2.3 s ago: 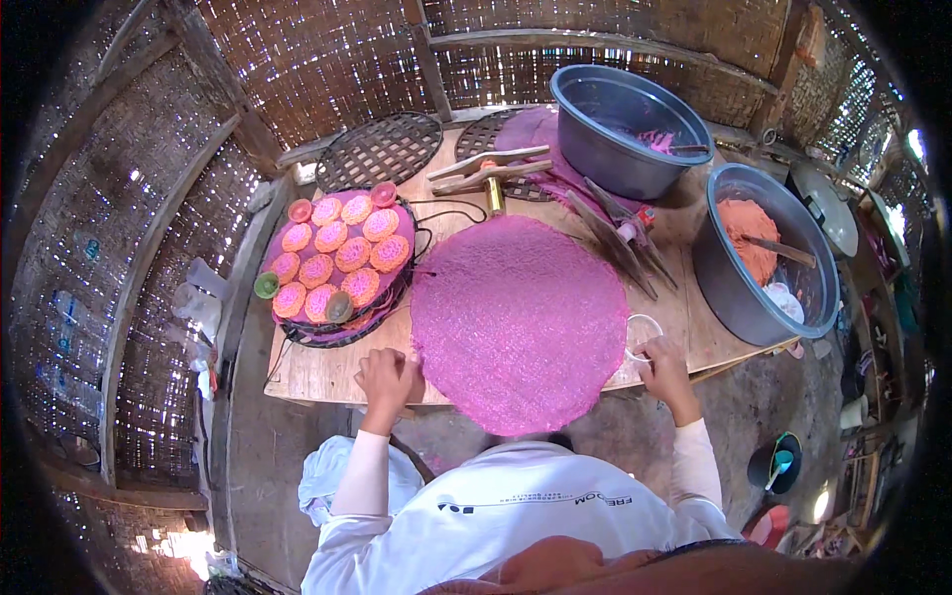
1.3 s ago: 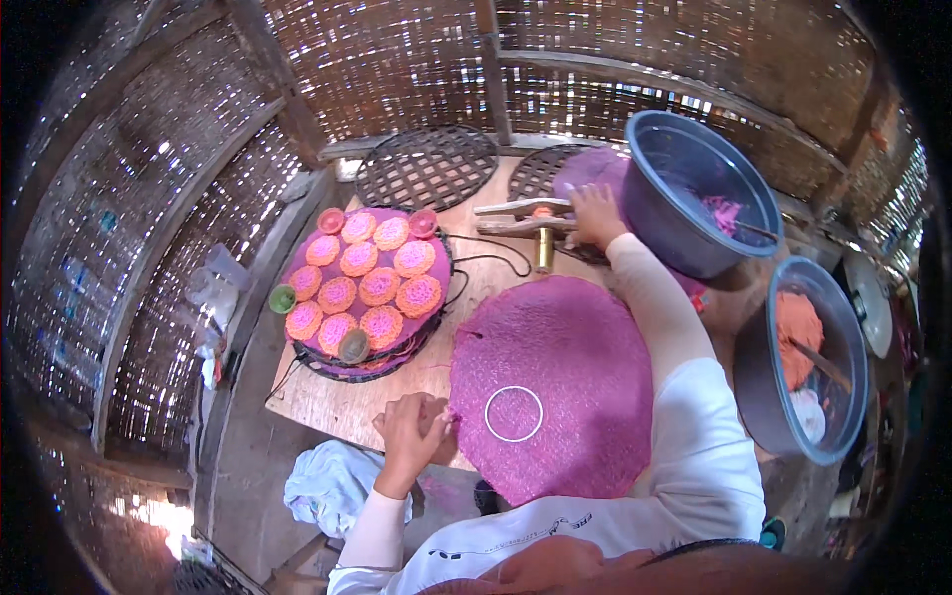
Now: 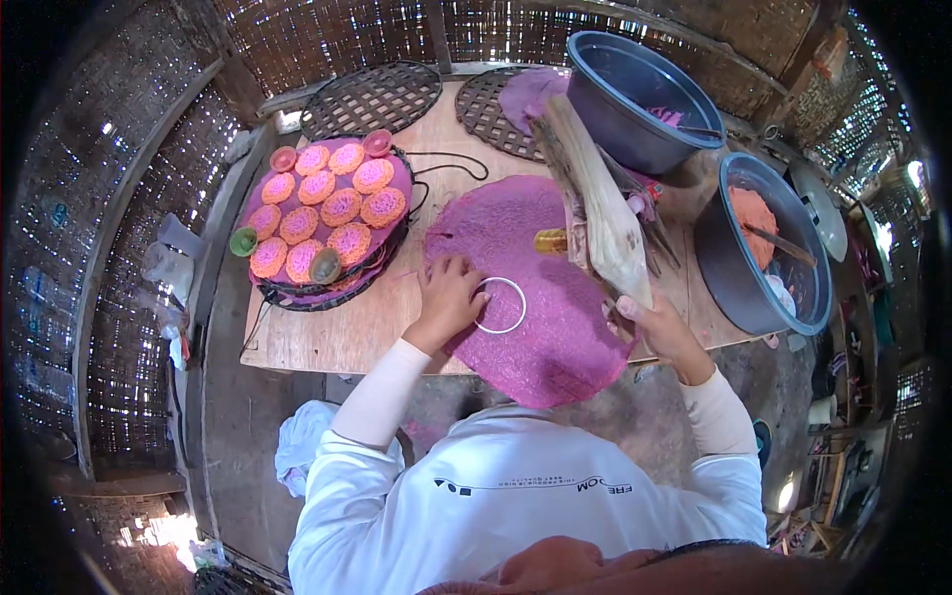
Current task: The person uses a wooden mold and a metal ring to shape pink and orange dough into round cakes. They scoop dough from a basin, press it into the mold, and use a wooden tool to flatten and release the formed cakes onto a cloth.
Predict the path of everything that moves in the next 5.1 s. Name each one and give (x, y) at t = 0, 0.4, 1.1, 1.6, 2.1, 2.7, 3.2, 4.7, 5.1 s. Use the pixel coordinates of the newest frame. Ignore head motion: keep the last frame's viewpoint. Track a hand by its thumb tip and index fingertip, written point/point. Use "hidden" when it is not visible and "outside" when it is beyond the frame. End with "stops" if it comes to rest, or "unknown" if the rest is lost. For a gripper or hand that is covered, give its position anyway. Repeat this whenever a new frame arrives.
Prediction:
white ring: (498, 305) (484, 324) (484, 324) (484, 324) (484, 324) (484, 324) (515, 316) hidden (531, 354)
wooden press mold with brass barrel: (574, 238) (499, 289) (464, 314) (483, 305) (456, 316) (446, 296) (361, 312) (802, 285) (761, 190)
wooden plunger with crossbar handle: (610, 231) (538, 284) (486, 294) (509, 288) (477, 304) (455, 260) (360, 280) (858, 231) (795, 172)
left hand: (485, 298)/(484, 271) (407, 217)/(434, 180) (355, 227)/(373, 254) (391, 230)/(399, 259) (364, 240)/(369, 273) (480, 291)/(471, 254) (402, 294)/(385, 268) (796, 281)/(798, 232) (766, 184)/(755, 162)
right hand: (614, 303)/(605, 295) (572, 341)/(558, 323) (524, 308)/(550, 329) (541, 299)/(585, 322) (513, 321)/(561, 338) (527, 282)/(518, 292) (515, 355)/(528, 274) (881, 227)/(878, 232) (751, 240)/(749, 242)

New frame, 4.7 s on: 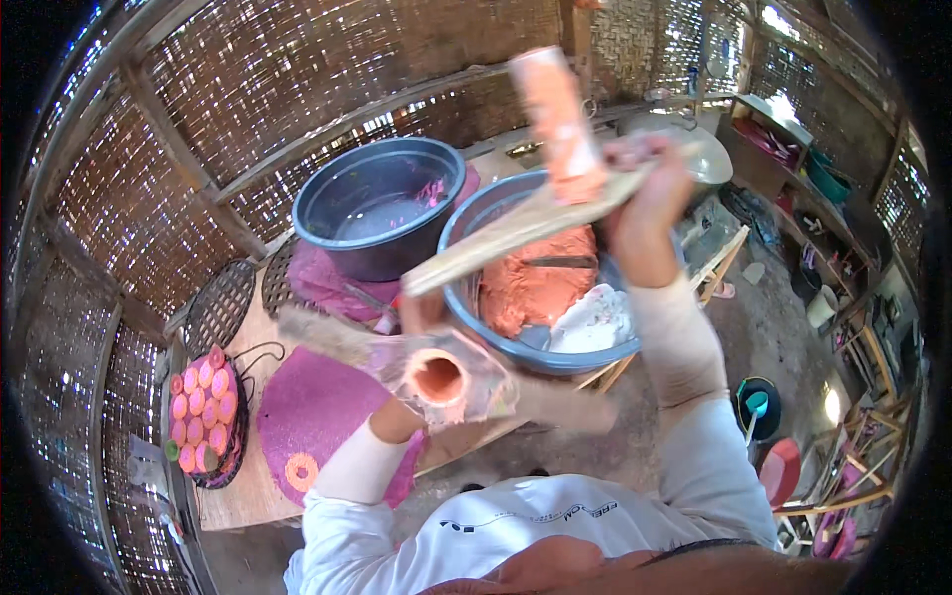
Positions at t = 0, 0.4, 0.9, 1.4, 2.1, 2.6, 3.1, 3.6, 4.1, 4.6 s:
wooden press mold with brass barrel: (439, 378) (401, 276) (445, 285) (454, 298) (407, 281) (400, 271) (386, 301) (297, 322) (295, 396) (300, 419)
wooden plunger with crossbar handle: (568, 201) (454, 207) (467, 221) (477, 231) (355, 213) (342, 230) (314, 265) (249, 318) (252, 396) (280, 442)
wooden dough spatula: (561, 262) (565, 276) (569, 291) (555, 311) (580, 262) (443, 274) (442, 286) (327, 304) (412, 381) (488, 425)
left hand: (466, 359)/(434, 301) (440, 242)/(408, 233) (465, 250)/(432, 240) (460, 262)/(439, 250) (398, 239)/(369, 231) (405, 254)/(371, 222) (370, 276)/(350, 273) (287, 309)/(277, 312) (303, 375)/(296, 371) (321, 408)/(284, 406)
right hand: (652, 136)/(648, 148) (546, 269)/(549, 271) (593, 289)/(593, 288) (573, 301)/(573, 301) (619, 254)/(606, 257) (477, 289)/(474, 265) (491, 291)/(488, 272) (394, 350)/(364, 313) (468, 413)/(446, 394) (545, 423)/(534, 409)

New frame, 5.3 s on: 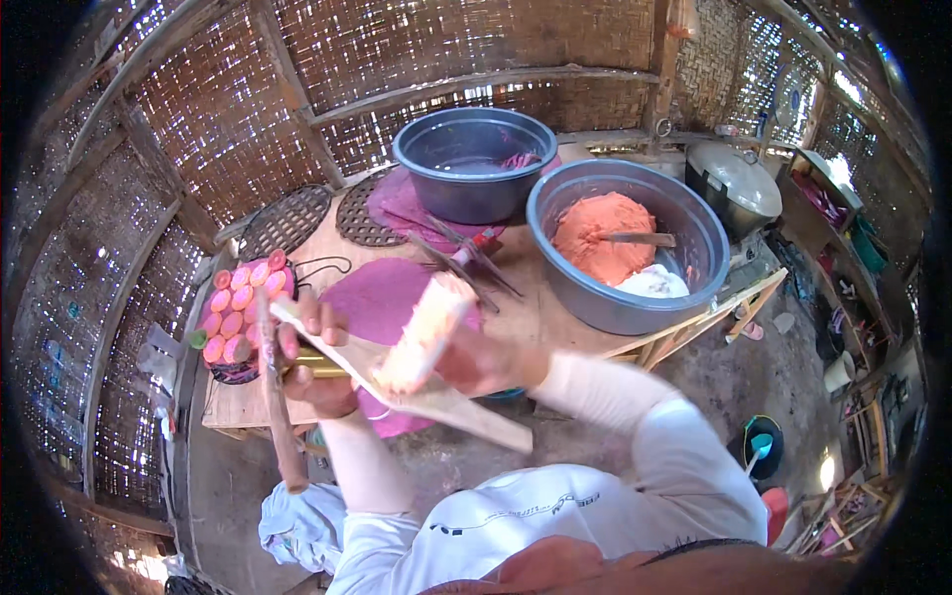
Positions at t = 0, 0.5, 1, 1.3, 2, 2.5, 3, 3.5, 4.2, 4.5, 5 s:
white ring: (374, 399) (374, 399) (374, 399) (374, 399) (374, 399) (374, 399) (374, 399) (374, 399) (374, 399) (381, 401) (414, 381)
wooden press mold with brass barrel: (280, 364) (258, 351) (315, 376) (364, 396) (322, 374) (347, 388) (365, 382) (341, 397) (336, 381) (291, 405) (321, 395)
wooden plunger with crossbar handle: (399, 379) (342, 389) (369, 325) (359, 368) (338, 344) (361, 365) (375, 356) (352, 376) (342, 351) (270, 378) (301, 367)
left hand: (301, 379)/(289, 360) (263, 360)/(268, 321) (349, 388)/(326, 363) (394, 402)/(375, 381) (218, 347)/(238, 303) (256, 362)/(269, 366) (281, 354)/(291, 362) (261, 365)/(271, 376) (349, 373)/(328, 341) (309, 395)/(287, 377) (335, 387)/(312, 366)
right hand: (437, 310)/(400, 346) (382, 346)/(320, 389) (361, 367)/(359, 281) (370, 416)/(352, 328) (383, 339)/(403, 371) (392, 361)/(427, 374) (398, 350)/(449, 359) (373, 376)/(427, 378) (381, 351)/(387, 367) (398, 422)/(372, 379) (423, 383)/(413, 335)

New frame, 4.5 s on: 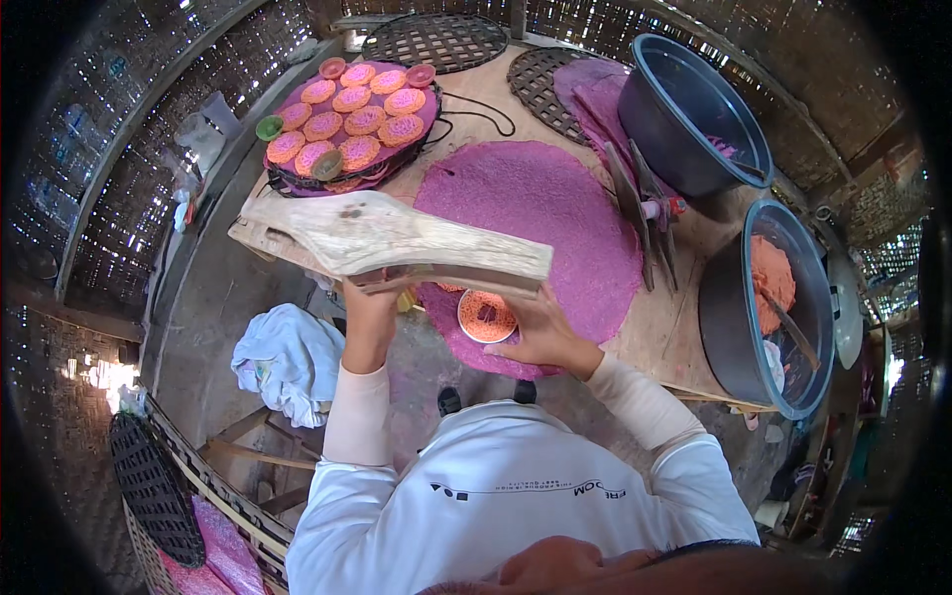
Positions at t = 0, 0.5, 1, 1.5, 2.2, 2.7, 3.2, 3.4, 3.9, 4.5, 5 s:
white ring: (486, 315) (550, 324) (552, 321) (552, 321) (552, 321) (552, 321) (549, 321) (549, 319) (593, 291) stops
wooden press mold with brass barrel: (379, 280) (430, 285) (573, 293) (543, 311) (535, 307) (566, 304) (437, 276) (390, 280) (417, 323) (577, 339) (752, 319)
wooden plunger with crossbar handle: (364, 231) (419, 236) (617, 277) (571, 299) (559, 292) (603, 297) (437, 233) (386, 241) (426, 276) (670, 372) (848, 308)
left hand: (412, 278)/(391, 239) (454, 284)/(434, 241) (452, 157)/(515, 136) (455, 187)/(462, 221) (442, 190)/(443, 227) (465, 190)/(511, 198) (480, 262)/(467, 236) (434, 262)/(420, 243) (448, 280)/(441, 250) (578, 344)/(607, 322) (764, 343)/(776, 302)
right hand: (493, 350)/(491, 285) (563, 334)/(572, 268) (654, 324)/(631, 343) (600, 318)/(609, 354) (588, 316)/(620, 337) (629, 318)/(650, 345) (546, 350)/(566, 287) (548, 345)/(575, 275) (634, 284)/(648, 232) (690, 296)/(727, 238) (898, 336)/(895, 340)

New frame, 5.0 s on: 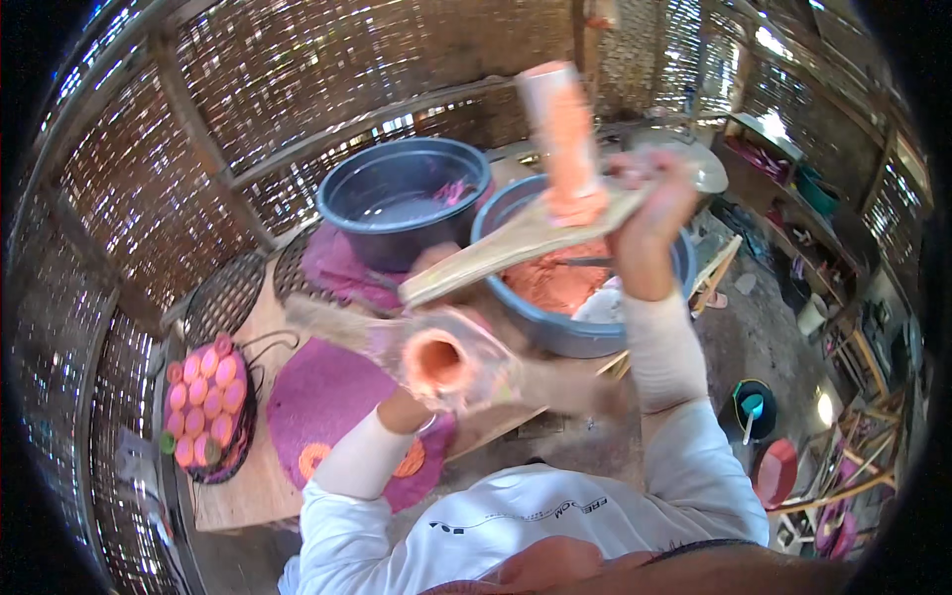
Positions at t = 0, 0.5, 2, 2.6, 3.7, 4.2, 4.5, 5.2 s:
wooden press mold with brass barrel: (439, 361) (502, 239) (429, 257) (327, 296) (283, 325) (283, 352) (331, 342) (233, 342)
wooden plunger with crossbar handle: (568, 216) (519, 189) (397, 204) (288, 266) (249, 304) (249, 299) (280, 279) (321, 328)
wooden dough spatula: (586, 262) hidden (580, 219) (456, 228) (349, 326) (492, 227) (424, 306) (530, 273)
left hand: (470, 363)/(459, 321) (530, 220)/(500, 204) (428, 235)/(404, 221) (342, 283)/(312, 268) (250, 340)/(270, 314) (262, 335)/(256, 315) (303, 314)/(279, 299) (251, 327)/(241, 321)
right hand: (651, 151)/(652, 158) (587, 278)/(589, 275) (625, 232)/(612, 224) (503, 223)/(496, 217) (380, 345)/(375, 328) (529, 251)/(522, 258) (463, 310)/(453, 323) (549, 260)/(556, 251)

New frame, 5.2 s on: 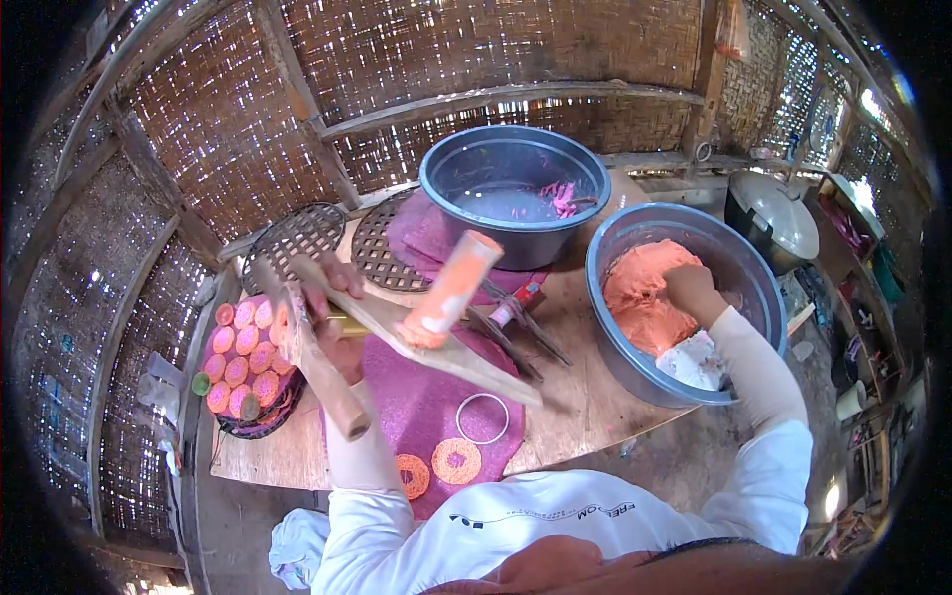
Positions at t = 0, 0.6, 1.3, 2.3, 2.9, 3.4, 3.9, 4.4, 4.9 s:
wooden press mold with brass barrel: (308, 336) (347, 359) (428, 460) (510, 351) (525, 358) (362, 456) (354, 472) (375, 472) (350, 470)
wooden plunger with crossbar handle: (419, 339) (524, 334) (437, 448) (559, 340) (570, 354) (395, 433) (367, 448) (385, 448) (362, 451)
wooden dough spatula: (646, 318) (695, 305) (695, 305) (695, 305) (695, 305) (695, 305) hidden hidden hidden
left hand: (335, 326)/(321, 311) (378, 351)/(367, 345) (445, 475)/(434, 451) (437, 496)/(439, 488) (335, 468)/(339, 463) (216, 393)/(231, 347) (247, 438)/(266, 437) (278, 432)/(290, 442) (256, 429)/(273, 445)
right hand: (651, 296)/(659, 287) (542, 306)/(492, 325) (437, 489)/(432, 410) (570, 400)/(529, 382) (573, 416)/(550, 390) (428, 472)/(418, 454) (410, 448)/(453, 457) (417, 453)/(459, 452) (399, 461)/(444, 452)

